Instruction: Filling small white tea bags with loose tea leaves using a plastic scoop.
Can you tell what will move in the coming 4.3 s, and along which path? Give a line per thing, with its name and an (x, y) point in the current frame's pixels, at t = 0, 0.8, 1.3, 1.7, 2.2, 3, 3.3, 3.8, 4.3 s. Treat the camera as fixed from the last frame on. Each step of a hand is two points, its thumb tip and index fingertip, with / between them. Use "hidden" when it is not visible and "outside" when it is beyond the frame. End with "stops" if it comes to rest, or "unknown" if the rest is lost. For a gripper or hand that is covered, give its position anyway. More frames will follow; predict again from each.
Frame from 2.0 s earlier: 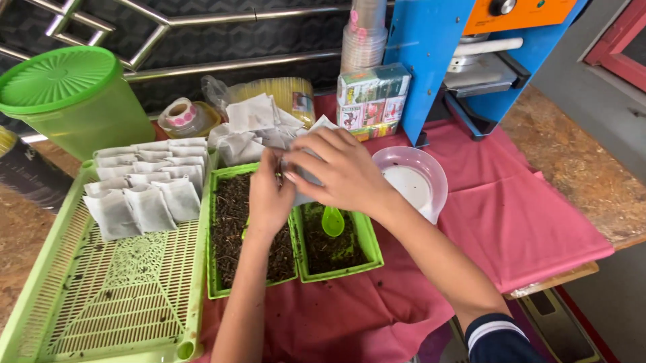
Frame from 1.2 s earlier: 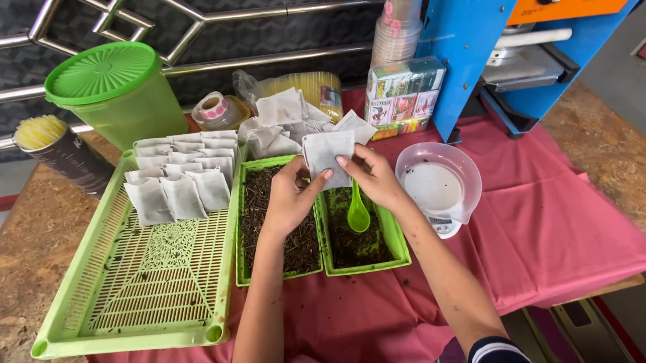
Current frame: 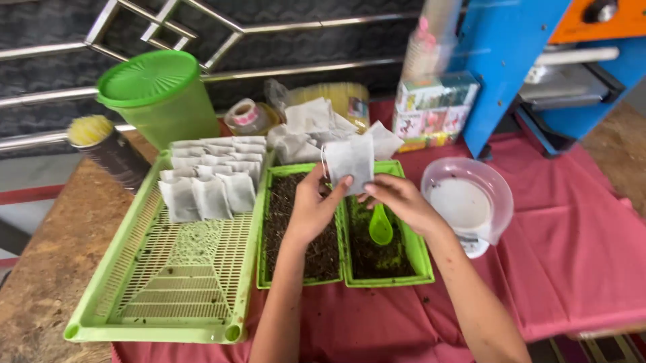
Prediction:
filled white tea bag: (349, 164) (367, 168) (346, 164) (355, 171) (362, 172) (345, 163) (365, 164) (365, 171) (359, 170)
left hand: (349, 177)/(340, 179) (351, 182)/(341, 174) (351, 181)/(342, 171) (344, 184)/(345, 174) (358, 187)/(352, 174) (355, 186)/(342, 169) (363, 190)/(357, 174) (363, 189)/(352, 173) (356, 186)/(347, 174)
right hand: (368, 186)/(358, 186) (368, 186)/(372, 175) (366, 194)/(359, 176) (364, 192)/(366, 186) (361, 194)/(367, 185) (374, 178)/(375, 167) (372, 185)/(369, 169) (373, 182)/(366, 177) (373, 185)/(372, 180)

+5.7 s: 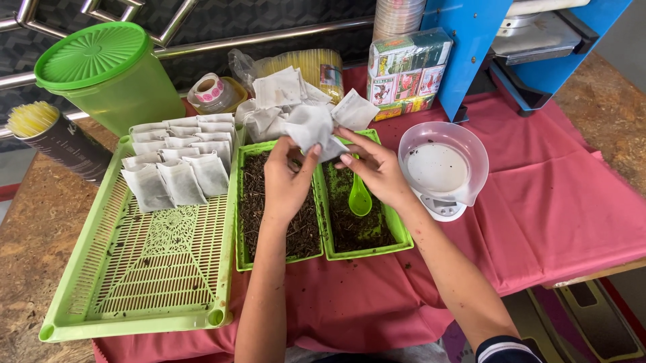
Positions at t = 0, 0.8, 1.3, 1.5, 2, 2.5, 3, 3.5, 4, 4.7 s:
filled white tea bag: (313, 132) (318, 127) (329, 142) (329, 143) (332, 145) (323, 139) (322, 136) (319, 133) (333, 130) (342, 136)
left hand: (315, 147)/(309, 143) (307, 144)/(312, 143) (330, 158)/(314, 154) (332, 159)/(314, 154) (332, 160)/(315, 153) (318, 152)/(314, 133) (313, 151)/(315, 140) (320, 150)/(319, 132) (333, 159)/(328, 141) (346, 167)/(328, 145)
right hand: (343, 159)/(339, 130) (340, 165)/(333, 140) (352, 154)/(346, 150) (351, 154)/(346, 151) (353, 158)/(345, 154) (350, 156)/(346, 150) (344, 157)/(343, 139) (344, 158)/(342, 140) (351, 148)/(348, 136) (342, 157)/(346, 145)

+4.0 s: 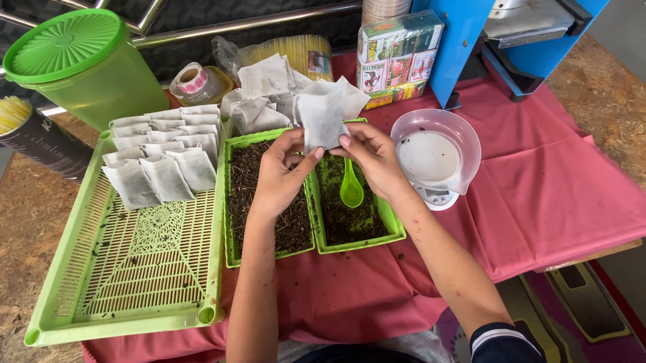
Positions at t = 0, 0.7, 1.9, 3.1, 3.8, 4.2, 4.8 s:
filled white tea bag: (323, 119) (332, 125) (315, 128) (176, 184) (179, 185) (178, 182) (185, 180)
left hand: (324, 150)/(317, 131) (337, 157)/(317, 135) (309, 142)/(303, 133) (179, 199)/(169, 191) (197, 200)/(194, 199) (201, 200)/(199, 199) (213, 183)/(197, 191)
right hand: (342, 138)/(338, 125) (332, 147)/(337, 135) (324, 147)/(323, 136) (201, 170)/(212, 175) (199, 167)/(203, 161) (203, 165)/(208, 161) (243, 134)/(248, 133)

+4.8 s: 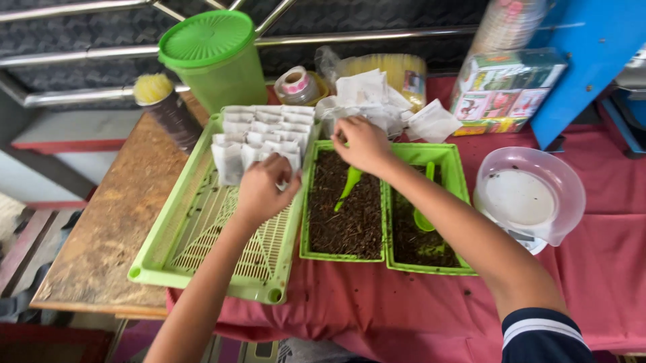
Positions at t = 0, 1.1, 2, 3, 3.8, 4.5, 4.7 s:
empty white tea bag: hidden (394, 57) (411, 171) (418, 178) (429, 160) (418, 165) (422, 158)
left hand: (301, 178)/(286, 182) (380, 84)/(378, 76) (409, 172)/(403, 168) (410, 181)/(413, 174) (417, 173)/(418, 154) (412, 168)/(412, 146) (417, 174)/(416, 157)
right hand: (334, 139)/(338, 138) (418, 48)/(420, 47) (419, 181)/(421, 167) (426, 186)/(426, 179) (437, 173)/(441, 167) (431, 175)/(429, 166) (424, 179)/(431, 172)

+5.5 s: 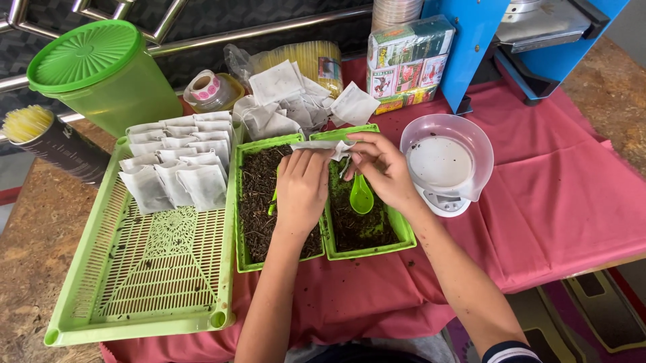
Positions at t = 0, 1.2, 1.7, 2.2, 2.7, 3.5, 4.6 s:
left hand: (326, 156)/(331, 155) (323, 157)/(331, 148) (325, 160)/(333, 158) (323, 169)/(329, 165) (322, 170)/(328, 165) (339, 171)/(333, 159) (328, 163)/(328, 160)
right hand: (354, 159)/(348, 136) (348, 161)/(354, 154) (341, 175)/(346, 164) (356, 164)/(348, 164) (348, 165)/(348, 160) (343, 179)/(346, 158) (351, 162)/(350, 159)

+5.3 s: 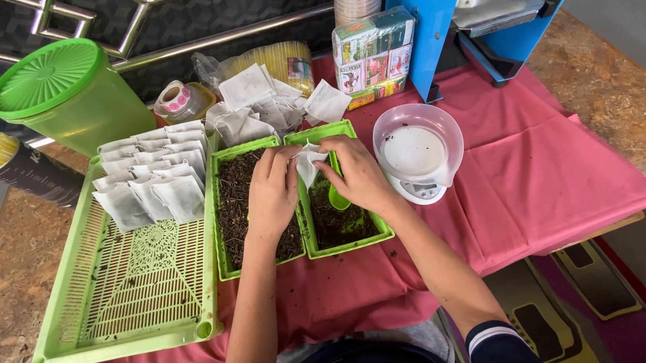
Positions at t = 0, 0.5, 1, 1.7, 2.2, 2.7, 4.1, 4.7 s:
empty white tea bag: (309, 161) (304, 158) (302, 159) (294, 157) (293, 156) (291, 156) (290, 153) (286, 150)
green plastic scoop: (338, 194) (338, 194) (338, 194) (318, 159) (318, 145) (314, 161) (315, 198) (317, 213)
left hand: (291, 160)/(298, 149) (287, 157)/(292, 146) (286, 157)/(291, 149) (279, 154)/(283, 146) (278, 154)/(282, 146) (276, 155)/(280, 147) (273, 155)/(280, 149) (271, 156)/(274, 143)
right hand: (321, 164)/(319, 150) (329, 151)/(324, 141) (335, 179)/(320, 145) (329, 164)/(319, 162) (334, 157)/(321, 152) (321, 167)/(313, 163) (311, 181)/(309, 180) (306, 197)/(315, 205)

